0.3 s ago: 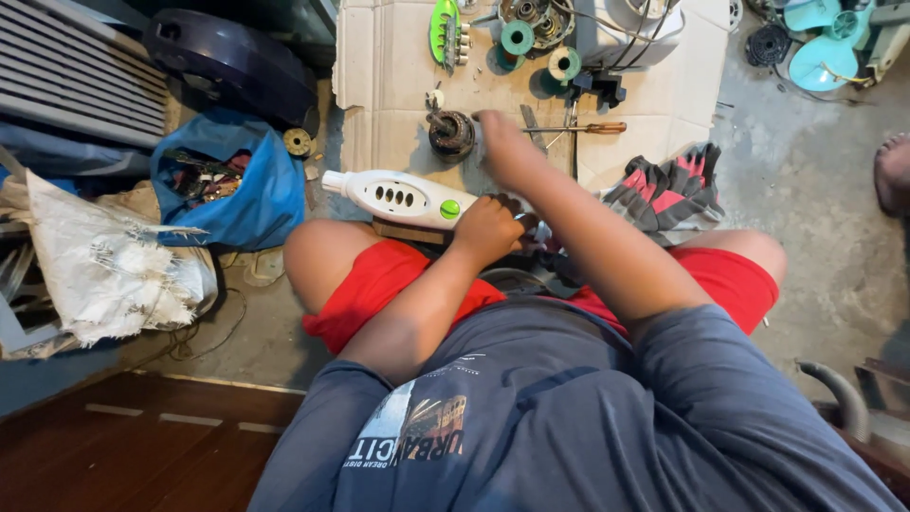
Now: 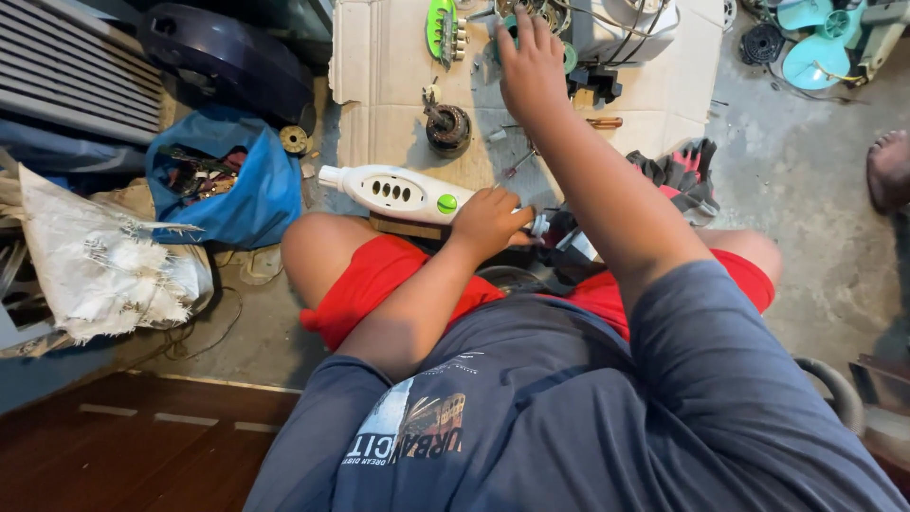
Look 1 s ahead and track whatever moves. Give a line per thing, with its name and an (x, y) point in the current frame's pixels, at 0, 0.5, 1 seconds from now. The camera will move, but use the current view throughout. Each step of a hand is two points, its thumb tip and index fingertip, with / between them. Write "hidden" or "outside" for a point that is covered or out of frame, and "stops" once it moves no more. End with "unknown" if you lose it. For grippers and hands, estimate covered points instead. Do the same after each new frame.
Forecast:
green plastic wire spool: (500, 53) (488, 72) (474, 89)
right hand: (518, 72)/(501, 25) (497, 67)/(492, 46) (525, 84)/(537, 40)

